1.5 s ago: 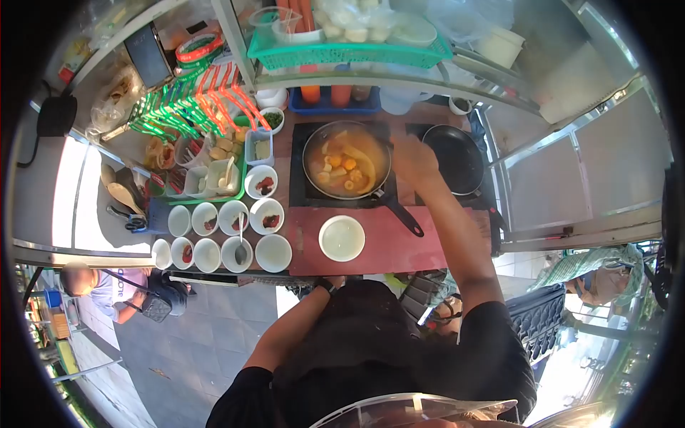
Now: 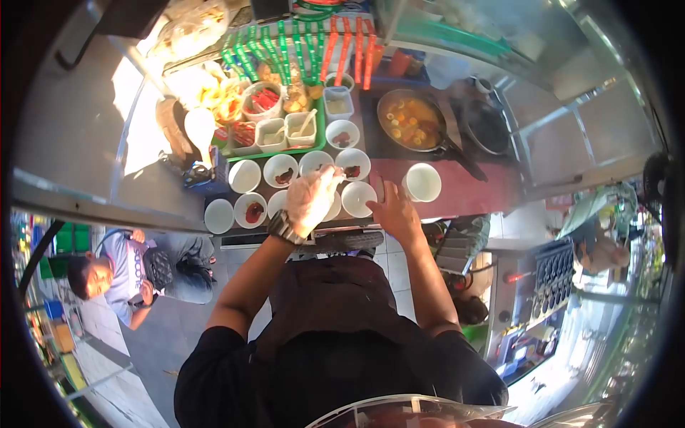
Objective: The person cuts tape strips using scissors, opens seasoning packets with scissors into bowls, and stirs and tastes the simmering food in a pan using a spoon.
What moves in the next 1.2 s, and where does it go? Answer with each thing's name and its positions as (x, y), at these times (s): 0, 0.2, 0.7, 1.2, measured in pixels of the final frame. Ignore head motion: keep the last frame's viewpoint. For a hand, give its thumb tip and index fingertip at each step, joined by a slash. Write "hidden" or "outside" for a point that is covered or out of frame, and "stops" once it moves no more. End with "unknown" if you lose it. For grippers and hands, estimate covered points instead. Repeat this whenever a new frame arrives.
metal spoon: (340, 173) (353, 197) (376, 183) (391, 174)
left hand: (340, 183)/(337, 179) (363, 222)/(373, 210) (402, 220)/(400, 213) (401, 207)/(403, 204)
right hand: (368, 202)/(384, 180) (382, 227)/(384, 207) (440, 205)/(448, 188) (437, 186)/(444, 174)

